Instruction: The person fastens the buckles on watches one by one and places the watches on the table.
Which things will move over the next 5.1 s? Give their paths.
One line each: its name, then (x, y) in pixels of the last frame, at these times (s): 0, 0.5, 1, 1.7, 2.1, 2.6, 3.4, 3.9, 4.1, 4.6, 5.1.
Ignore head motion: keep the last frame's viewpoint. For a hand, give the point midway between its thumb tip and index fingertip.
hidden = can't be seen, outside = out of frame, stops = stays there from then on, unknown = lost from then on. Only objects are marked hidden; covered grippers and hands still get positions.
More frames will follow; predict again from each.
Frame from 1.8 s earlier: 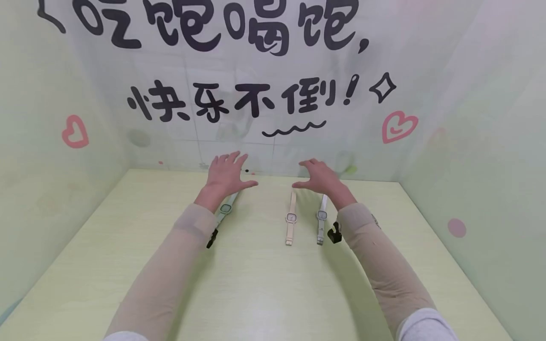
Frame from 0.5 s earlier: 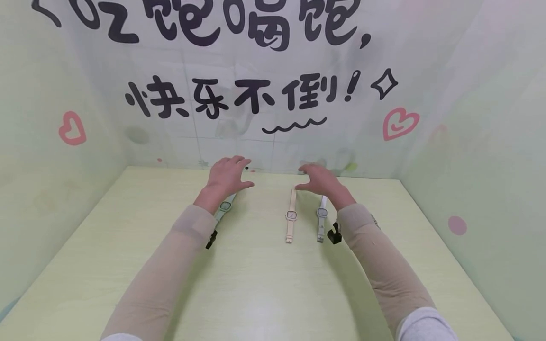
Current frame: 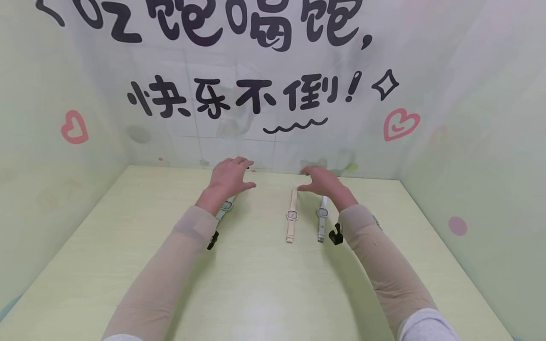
pale pink watch: (292, 215) (292, 215) (292, 215) (292, 215) (292, 215) (292, 215) (292, 215) (292, 215) (291, 215) (288, 213) (282, 203)
left hand: (246, 173) (250, 177) (254, 180) (256, 184) (255, 187) (255, 188) (253, 188) (253, 190) (253, 190) (254, 192) (265, 195)
right hand: (292, 181) (292, 183) (291, 187) (292, 192) (292, 195) (291, 196) (289, 193) (286, 194) (285, 194) (283, 190) (279, 180)

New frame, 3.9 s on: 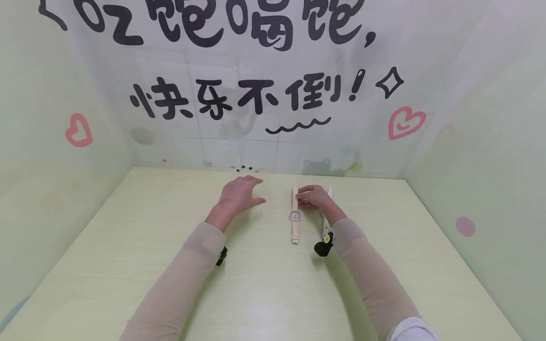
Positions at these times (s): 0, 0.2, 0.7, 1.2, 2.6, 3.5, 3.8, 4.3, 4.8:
pale pink watch: (295, 216) (294, 216) (291, 214) (285, 204) (280, 189) (277, 186) (274, 186) stops
left hand: (256, 191) (256, 191) (257, 193) (267, 196) (272, 211) (273, 214) (274, 211) (268, 199) (266, 196)
right hand: (289, 194) (288, 194) (286, 191) (282, 181) (280, 165) (278, 161) (276, 160) stops

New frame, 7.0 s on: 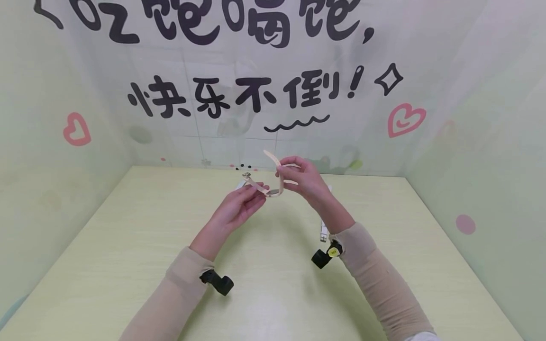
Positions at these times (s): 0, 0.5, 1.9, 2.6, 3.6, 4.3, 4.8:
left hand: (252, 186) (250, 183) (245, 178) stops
right hand: (271, 167) (272, 169) (274, 173) (275, 175) (274, 177) stops

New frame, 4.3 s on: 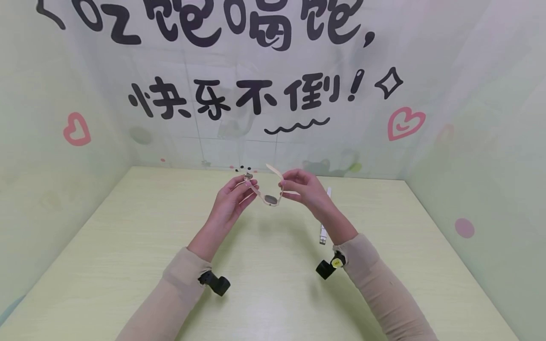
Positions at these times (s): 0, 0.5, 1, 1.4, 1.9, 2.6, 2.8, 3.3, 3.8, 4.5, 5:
pale pink watch: (270, 200) (269, 200) (267, 202) (265, 204) (264, 205) (266, 205) (266, 206) (267, 207) stops
right hand: (274, 182) (274, 183) (273, 185) (271, 188) (270, 191) stops

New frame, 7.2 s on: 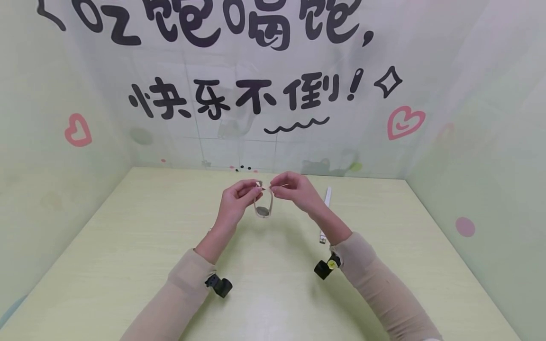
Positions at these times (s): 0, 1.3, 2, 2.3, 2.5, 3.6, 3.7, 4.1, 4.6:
left hand: (252, 186) (257, 188) stops

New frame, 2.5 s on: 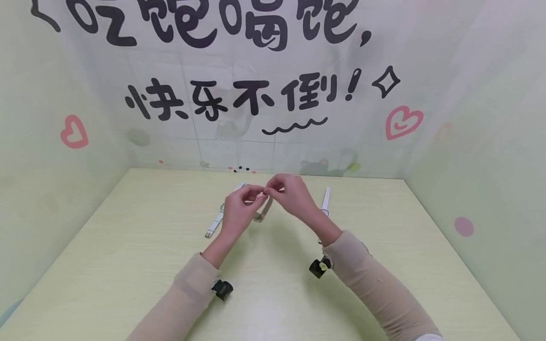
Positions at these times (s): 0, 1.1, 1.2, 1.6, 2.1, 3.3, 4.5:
right hand: (258, 191) (260, 191) (260, 191) (261, 191) (261, 192) (262, 188) (267, 180)

